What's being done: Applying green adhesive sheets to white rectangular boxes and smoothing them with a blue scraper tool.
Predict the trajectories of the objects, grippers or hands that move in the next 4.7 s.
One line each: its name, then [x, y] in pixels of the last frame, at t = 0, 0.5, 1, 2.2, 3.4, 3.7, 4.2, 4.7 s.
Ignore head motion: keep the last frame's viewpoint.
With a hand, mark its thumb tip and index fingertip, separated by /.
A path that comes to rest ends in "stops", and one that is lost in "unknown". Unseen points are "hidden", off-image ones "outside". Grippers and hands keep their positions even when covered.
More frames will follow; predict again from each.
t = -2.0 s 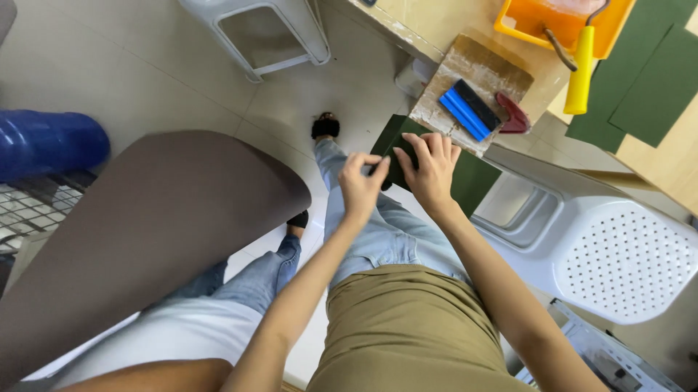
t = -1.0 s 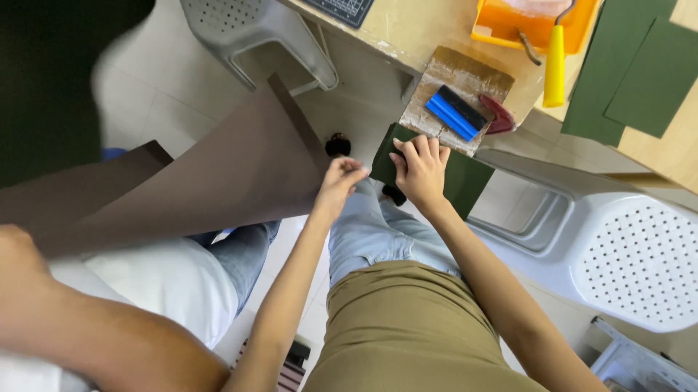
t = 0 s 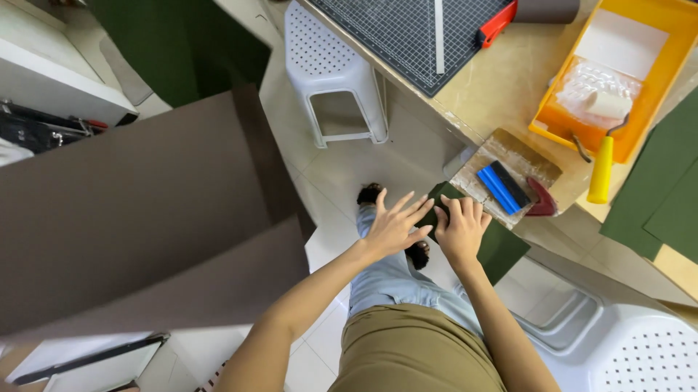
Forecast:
blue scraper with black felt edge: [503, 187] [503, 187] [503, 187] [503, 187] [503, 187] [507, 178] [523, 232] [475, 225]
box covered with green adhesive sheet: [476, 232] [474, 232] [474, 231] [472, 227] [462, 202] [464, 195] [473, 206] [478, 228]
left hand: [431, 229]/[434, 201] [420, 236]/[424, 211] [432, 235]/[425, 196] [382, 202]/[383, 216] [353, 52]/[356, 55] [349, 116]/[342, 114] [474, 191]/[447, 194] [451, 189]/[447, 202]
right hand: [437, 209]/[444, 202] [437, 207]/[446, 202] [435, 210]/[446, 204] [438, 206]/[447, 200] [448, 197]/[450, 191] [487, 180]/[490, 175] [531, 218]/[549, 218] [475, 226]/[505, 227]

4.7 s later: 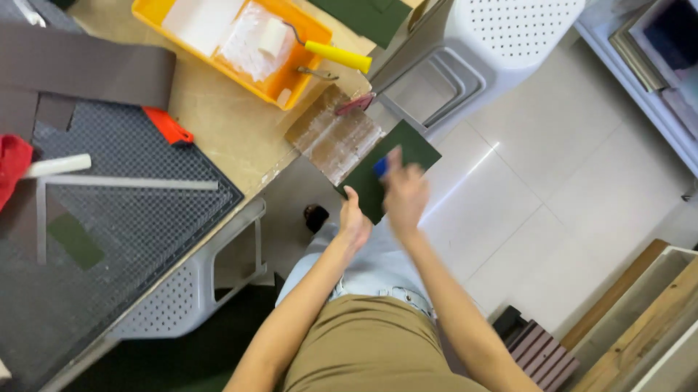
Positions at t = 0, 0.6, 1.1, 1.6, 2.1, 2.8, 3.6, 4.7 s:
blue scraper with black felt edge: [382, 167] [390, 163] [371, 162] [387, 173] [378, 193] [384, 153] [355, 185] [377, 181]
left hand: [345, 186]/[354, 185] [344, 188]/[354, 182] [331, 186]/[360, 179] [354, 177]/[358, 172] [349, 180]/[350, 179] [377, 183]/[343, 187] [375, 188]/[339, 184] [335, 175]/[365, 174]
right hand: [386, 174]/[393, 151] [395, 167]/[397, 153] [378, 167]/[377, 160] [391, 181]/[402, 161] [385, 196]/[391, 184] [380, 156]/[372, 148] [365, 188]/[350, 178] [383, 185]/[388, 166]

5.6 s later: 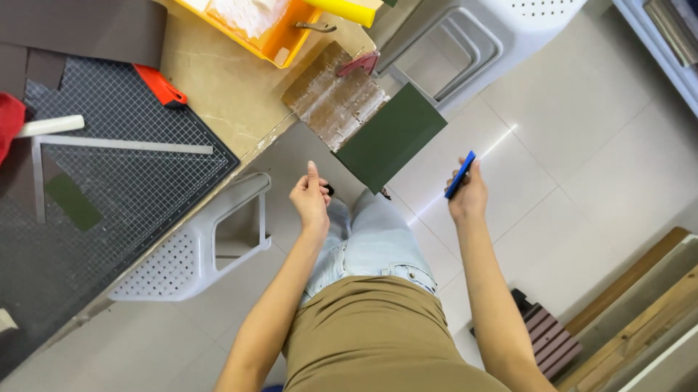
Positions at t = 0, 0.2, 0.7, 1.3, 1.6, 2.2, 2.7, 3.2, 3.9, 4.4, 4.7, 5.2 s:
blue scraper with black felt edge: [460, 174] [460, 197] [418, 191] [432, 182] [408, 229] [348, 190] [237, 175] [145, 179] [119, 159] [382, 185] [406, 125] [385, 118]
red cloth: [10, 120] [10, 120] [10, 120] [10, 120] [10, 120] [10, 120] [7, 122] outside [178, 198] [114, 163] [261, 174] [355, 175]
left hand: [314, 164]/[325, 179] [340, 170]/[345, 173] [368, 177]/[367, 174] [432, 203]/[418, 197] [396, 198]/[392, 215] [37, 168]/outside [15, 156]/outside outside [108, 164]/[129, 160] [4, 138]/[24, 147] [302, 184]/[299, 173] [367, 173]/[349, 176]
right hand: [478, 160]/[463, 157] [470, 167]/[447, 186] [402, 175]/[389, 155] [427, 157]/[396, 167] [404, 199]/[403, 223] [341, 165]/[334, 175] [228, 158]/[230, 159] [133, 166]/[142, 160] [114, 169]/[121, 151] [389, 170]/[392, 164] [416, 108]/[409, 111] [397, 103]/[389, 107]

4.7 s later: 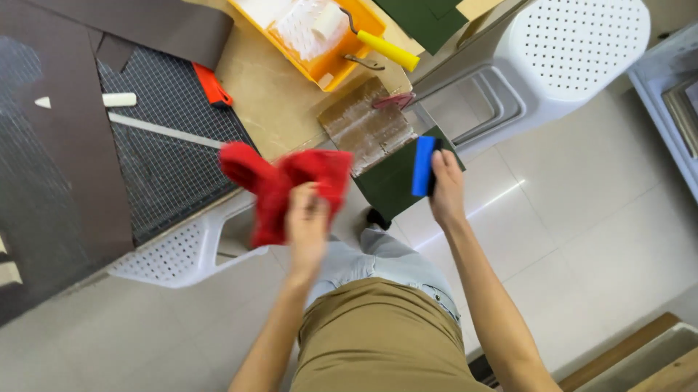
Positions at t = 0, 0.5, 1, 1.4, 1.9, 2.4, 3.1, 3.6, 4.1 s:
blue scraper with black felt edge: [425, 166] [408, 157] [407, 161] [407, 160] [408, 158] [406, 153] [437, 171] [464, 172] [443, 162]
red cloth: [284, 185] [368, 202] [330, 183] [345, 190] [352, 226] [349, 223] [364, 189] [229, 212] [117, 92]
left hand: [323, 201]/[323, 191] [381, 202]/[364, 202] [332, 181]/[320, 184] [385, 205]/[389, 191] [356, 236]/[363, 219] [375, 251]/[382, 240] [415, 207]/[426, 198] [191, 193]/[206, 197] [375, 193]/[358, 200]
right hand: [437, 153]/[430, 154] [421, 145]/[413, 147] [418, 150]/[411, 152] [418, 150]/[410, 151] [420, 149]/[412, 150] [419, 144]/[412, 147] [448, 158]/[441, 163] [475, 162]/[472, 170] [444, 168]/[456, 148]

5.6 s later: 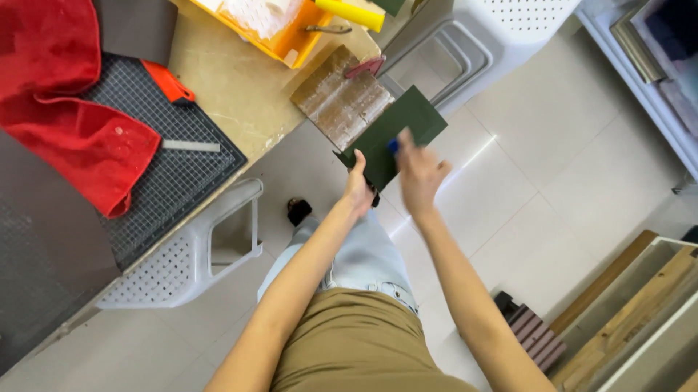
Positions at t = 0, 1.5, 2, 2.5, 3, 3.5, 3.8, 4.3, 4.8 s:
blue scraper with black felt edge: [395, 145] [438, 129] [449, 138] [446, 126] [431, 123] [409, 101] [405, 102] [394, 114] [346, 162]
box covered with green adhesive sheet: [393, 137] [403, 134] [393, 141] [395, 151] [384, 147] [391, 147] [388, 141] [381, 143] [392, 137]
left hand: [358, 137]/[359, 150] [381, 140]/[367, 134] [374, 162]/[361, 159] [415, 143]/[426, 117] [399, 142]/[410, 108] [395, 142]/[401, 85] [415, 151]/[425, 132] [412, 146]/[423, 131] [399, 164]/[415, 150]
right hand: [405, 149]/[404, 135] [431, 131]/[452, 124] [440, 140]/[456, 128] [449, 127]/[451, 119] [441, 124]/[432, 120] [410, 103]/[404, 87] [406, 104]/[394, 91] [395, 114]/[386, 103] [347, 164]/[342, 157]

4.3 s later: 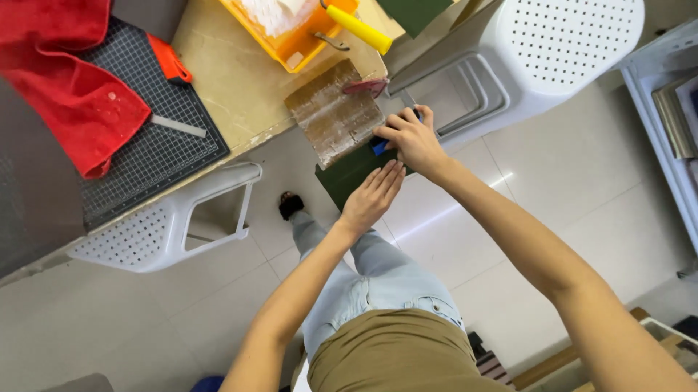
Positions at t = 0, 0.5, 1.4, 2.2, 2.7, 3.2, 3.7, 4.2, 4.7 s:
blue scraper with black felt edge: [384, 145] [324, 182] [372, 168] [367, 175] [401, 169] [359, 211] [415, 149] [434, 169] [422, 151]
box covered with green adhesive sheet: [362, 172] [377, 167] [367, 176] [370, 176] [364, 181] stops
left hand: [392, 183]/[405, 171] [378, 196]/[396, 186] [381, 132]/[405, 154] [379, 137]/[405, 154] [378, 140]/[404, 155] [388, 145]/[404, 155] [381, 167]/[398, 146] stops
right hand: [386, 145]/[378, 133] [325, 184]/[321, 176] [365, 179]/[362, 163] [358, 192]/[358, 170] [395, 183]/[399, 164] [345, 217]/[342, 199] [409, 163]/[395, 151] [428, 187]/[411, 178] [417, 163]/[401, 156]

